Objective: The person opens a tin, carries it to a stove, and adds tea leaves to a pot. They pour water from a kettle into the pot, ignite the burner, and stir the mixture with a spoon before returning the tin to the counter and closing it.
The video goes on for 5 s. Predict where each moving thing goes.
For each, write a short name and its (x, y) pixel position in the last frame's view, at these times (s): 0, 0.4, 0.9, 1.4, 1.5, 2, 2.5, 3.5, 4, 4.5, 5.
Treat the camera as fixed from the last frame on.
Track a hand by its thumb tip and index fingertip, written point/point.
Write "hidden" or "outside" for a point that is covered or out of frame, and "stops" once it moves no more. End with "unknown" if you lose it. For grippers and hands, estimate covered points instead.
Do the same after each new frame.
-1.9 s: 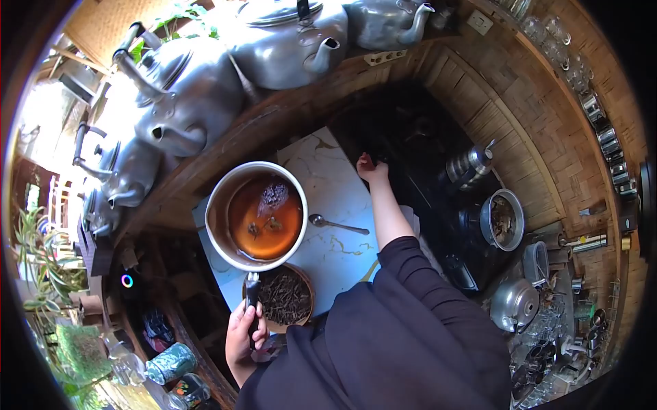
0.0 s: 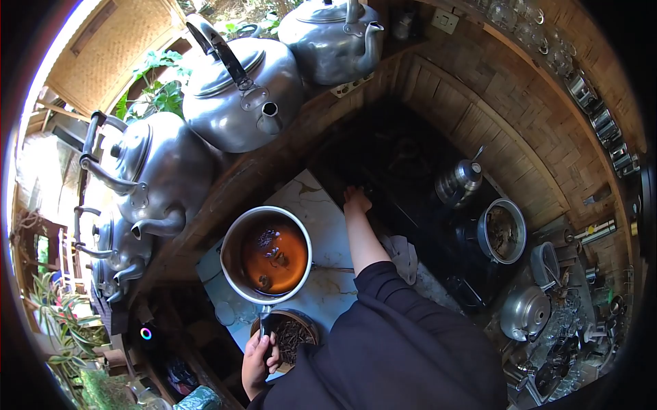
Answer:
metal saucepan with black handle: (266, 255) (271, 253) (271, 249) (274, 244) (272, 244) (261, 248) (263, 250) (192, 342) (181, 351) (180, 340) (178, 340)
small aluminium kettle: (125, 246) (125, 246) (125, 246) (125, 246) (125, 246) (125, 246) (125, 246) (125, 246) (125, 242) (118, 260) (115, 267)
left hand: (265, 335)/(272, 343) (267, 333)/(274, 341) (265, 330)/(272, 337) (268, 323)/(274, 330) (266, 323)/(272, 330) (260, 326)/(266, 334) (262, 326)/(269, 333) (232, 391)/(240, 394) (222, 396)/(229, 400) (217, 386)/(225, 389) unknown
right hand: (363, 186)/(357, 188) (363, 190)/(359, 180) (365, 189)/(362, 182) (363, 187)/(356, 180) (366, 186)/(360, 180) (362, 186)/(357, 187) (348, 188)/(347, 189) (95, 281)/(95, 267) (73, 237)/(78, 243) (85, 269)/(86, 271) (107, 312)/(105, 306)

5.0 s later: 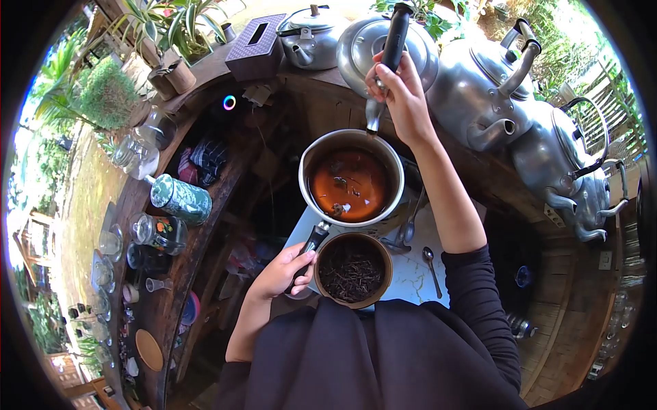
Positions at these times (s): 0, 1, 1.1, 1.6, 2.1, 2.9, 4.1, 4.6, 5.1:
metal saucepan with black handle: (352, 178) (356, 174) (356, 175) (358, 186) (362, 197) (486, 257) (537, 278) stops
right hand: (380, 67)/(380, 62) outside/(399, 7) outside/(395, 5) outside/(389, 0) (426, 40)/(429, 32) (451, 301)/(438, 280) (524, 283)/(520, 285) (528, 275)/(524, 276) (526, 272)/(523, 273)

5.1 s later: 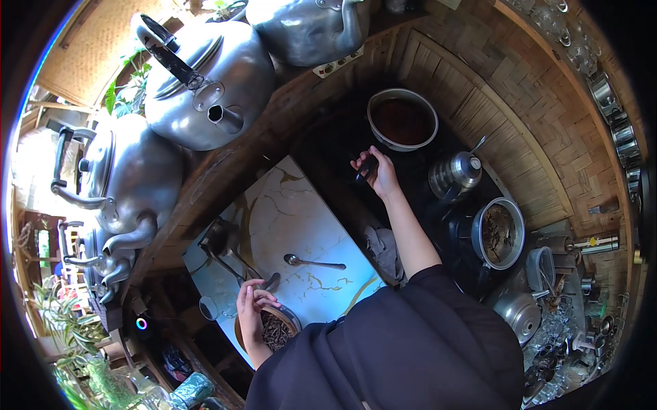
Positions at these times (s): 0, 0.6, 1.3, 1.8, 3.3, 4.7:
metal saucepan with black handle: (402, 120) (403, 119) (403, 119) (399, 135) stops
round gold tin of tea leaves: (270, 330) (270, 330) (270, 330) (270, 330) (273, 331) (291, 323)
left hand: (248, 285)/(262, 282) (252, 287)/(266, 283) (260, 292)/(274, 289) (252, 305)/(265, 300) (259, 358)/(257, 358) (285, 358)/(278, 354)
right hand: (373, 148)/(370, 155) (375, 145)/(370, 150) (368, 157)/(371, 159) (359, 203)/(362, 202) (283, 321)/(289, 315) (300, 297)/(305, 298)

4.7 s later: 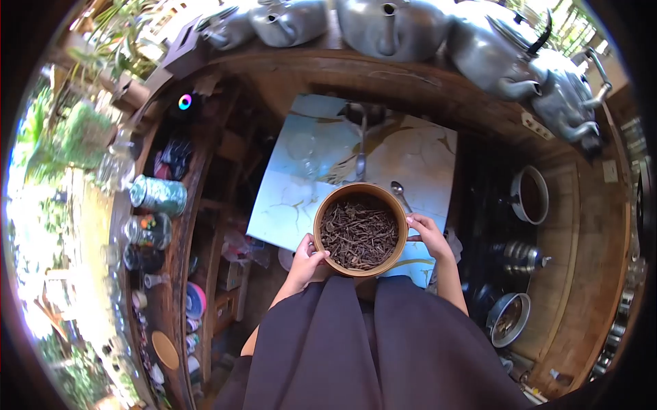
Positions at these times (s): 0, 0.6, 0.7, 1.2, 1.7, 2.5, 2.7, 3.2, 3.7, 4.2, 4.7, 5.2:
round gold tin of tea leaves: (360, 230) (263, 267) (250, 274) (228, 289) (287, 291) (399, 406) outside outside outside outside outside (167, 398)
clear glass mug: (304, 152) (304, 152) (304, 152) (304, 165) (362, 296) outside outside outside outside outside hidden hidden
left hand: (326, 251)/(321, 242) (243, 293)/(239, 282) (232, 298)/(227, 290) (215, 314)/(208, 307) (251, 299)/(254, 284) (363, 402)/(381, 389) (358, 409)/(375, 398) outside outside outside (195, 408)/(191, 402) (172, 409)/(168, 408)
right hand: (408, 218)/(401, 222) (313, 214)/(319, 212) (308, 188)/(319, 181) (314, 166)/(313, 170) (357, 308)/(367, 304) outside outside outside outside outside outside (172, 388)/(172, 385)

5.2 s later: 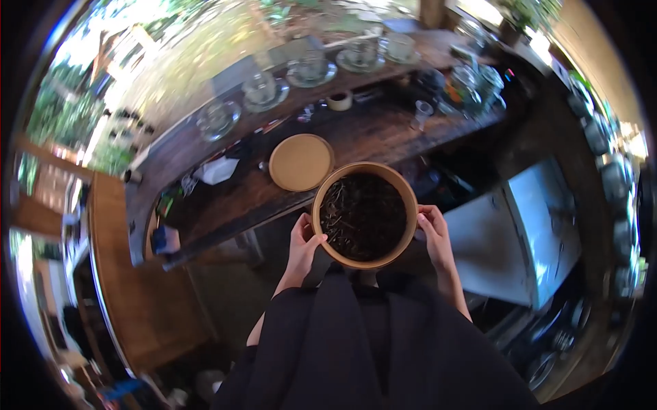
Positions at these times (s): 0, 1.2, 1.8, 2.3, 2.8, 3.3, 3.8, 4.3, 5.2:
round gold tin of tea leaves: (364, 215) (245, 218) (223, 207) (226, 207) (216, 214) (223, 212) (219, 211) (218, 207) (225, 207)
round Chocolate Pie tin lid: (301, 162) (301, 162) (301, 162) (297, 162) (225, 189) (220, 206) (224, 206) (230, 206) (237, 207)
left hand: (326, 235)/(317, 226) (233, 243)/(228, 242) (207, 228)/(206, 224) (209, 228)/(208, 219) (206, 223)/(210, 223) (202, 224)/(207, 227) (201, 222)/(205, 224) (209, 178)/(212, 184) (200, 188)/(207, 195)
right hand: (420, 215)/(415, 211) (269, 200)/(271, 193) (330, 147)/(336, 142) (316, 147)/(320, 144) (208, 214)/(203, 209) (208, 219)/(203, 208) (216, 202)/(215, 172) (216, 202)/(215, 172) (225, 173)/(242, 179)

